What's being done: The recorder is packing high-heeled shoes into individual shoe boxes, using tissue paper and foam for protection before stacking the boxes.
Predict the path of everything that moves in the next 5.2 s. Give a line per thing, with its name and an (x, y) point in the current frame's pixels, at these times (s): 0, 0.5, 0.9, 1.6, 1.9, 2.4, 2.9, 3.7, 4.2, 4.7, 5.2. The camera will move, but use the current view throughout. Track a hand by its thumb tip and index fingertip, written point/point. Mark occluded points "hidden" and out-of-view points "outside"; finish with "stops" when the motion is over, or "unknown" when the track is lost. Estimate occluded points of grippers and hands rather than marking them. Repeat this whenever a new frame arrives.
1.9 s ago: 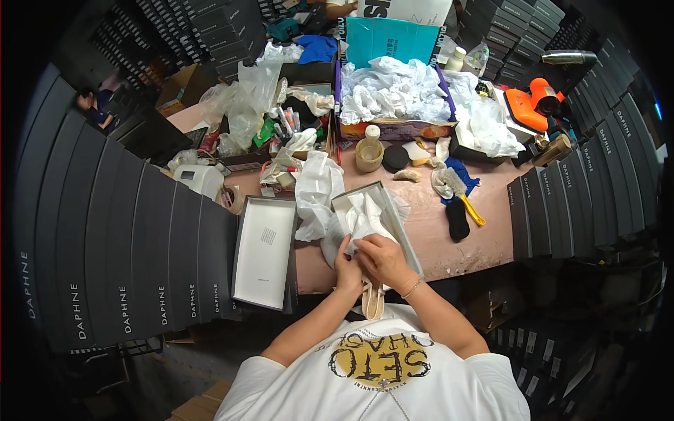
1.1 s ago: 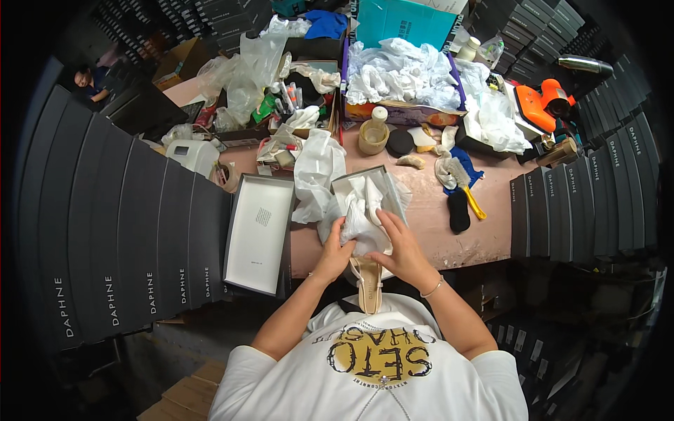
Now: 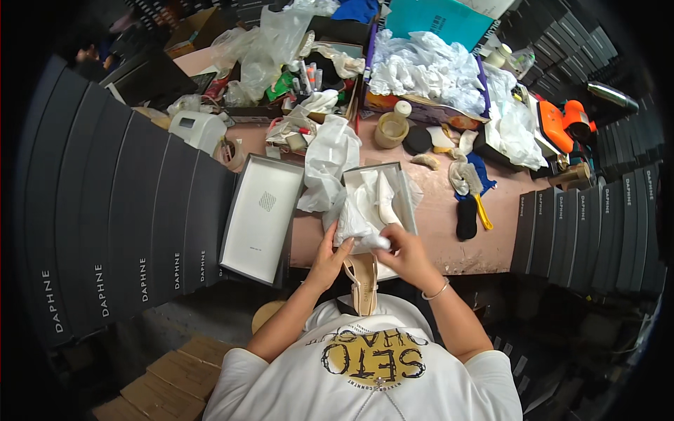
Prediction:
white high-heeled slingback shoe: (359, 259) (368, 252) (379, 250) (427, 220) (432, 217) (418, 238) (401, 243) (412, 245) (437, 232) (445, 225) (445, 225)
white high-heeled slingback shoe: (388, 205) (388, 205) (406, 215) (426, 226) (447, 208) (451, 239) (408, 249) (450, 252) (414, 248) (453, 258) (399, 244)
left hand: (352, 239)/(344, 220) (364, 242)/(356, 214) (377, 234)/(370, 211) (377, 227)/(385, 224) (377, 223)/(386, 214) (379, 237)/(382, 225) (353, 228)/(368, 233) (365, 259)/(382, 241) (364, 261)/(360, 223) (344, 220)/(351, 213) (375, 214)/(396, 217)
right hand: (378, 248)/(383, 236) (368, 240)/(379, 219) (385, 248)/(392, 223) (440, 239)/(442, 224) (432, 233)/(434, 221) (418, 251)/(409, 235) (416, 222)/(390, 228) (432, 231)/(397, 227) (441, 217)/(447, 213) (387, 277)/(393, 242) (367, 296)/(376, 278)

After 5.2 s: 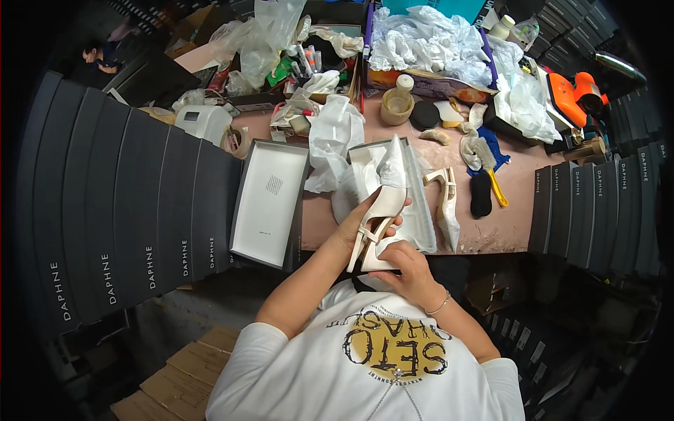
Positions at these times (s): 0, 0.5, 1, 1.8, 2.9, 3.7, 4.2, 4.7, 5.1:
white high-heeled slingback shoe: (447, 208) (447, 208) (447, 208) (447, 208) (447, 208) (447, 208) (449, 200) (450, 194) (446, 217)
white high-heeled slingback shoe: (381, 210) (380, 222) (382, 227) (448, 218) (403, 212) (461, 224) (439, 206) hidden hidden
translucent white shoe bag: (334, 141) (334, 141) (334, 141) (356, 117) (397, 196) (466, 217) (440, 202) (407, 227) (407, 227)
translucent white shoe bag: hidden hidden hidden (402, 193) (402, 193) (402, 193) (407, 152) (425, 164) (404, 172)
left hand: (380, 191)/(403, 193) (380, 213)/(402, 217) (378, 210)/(385, 204) (347, 111)/(334, 113) (412, 274)/(423, 263) (394, 206)/(383, 169) (362, 119)/(365, 132) (358, 173)/(367, 167) (341, 171)/(346, 137)
right hand: (374, 277)/(383, 257) (372, 276)/(383, 255) (408, 260)/(408, 238) (475, 244)/(445, 218) (409, 198)/(399, 181) (459, 223)/(457, 209) (422, 222)/(426, 208) (432, 218)/(448, 204) (448, 215)/(447, 202)

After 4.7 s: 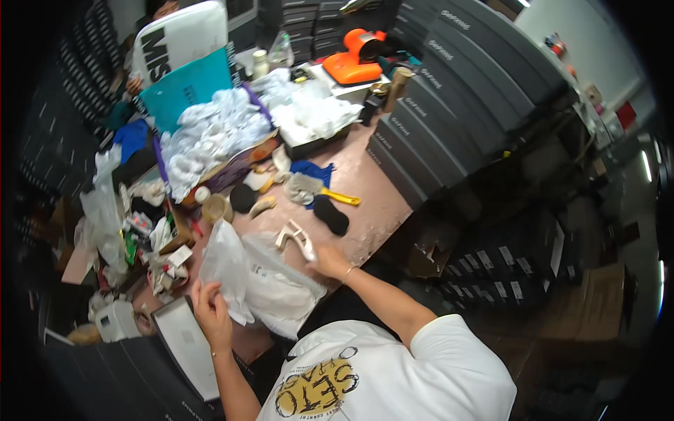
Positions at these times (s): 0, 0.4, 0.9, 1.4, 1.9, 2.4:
white high-heeled slingback shoe: (300, 243) (309, 264) (302, 269) (347, 292) (350, 301) (434, 303)
translucent white shoe bag: (225, 268) (224, 281) (231, 284) (246, 289) (283, 272) (400, 313)
left hand: (216, 294)/(216, 286) (206, 301)/(190, 276) (234, 292)/(224, 279) (266, 257)/(256, 241) (269, 292)/(267, 275) (412, 312)/(415, 297)
right hand: (309, 267)/(312, 246) (317, 255)/(307, 248) (308, 285)/(312, 261) (391, 305)/(364, 288) (370, 276)/(347, 281) (432, 276)/(414, 279)

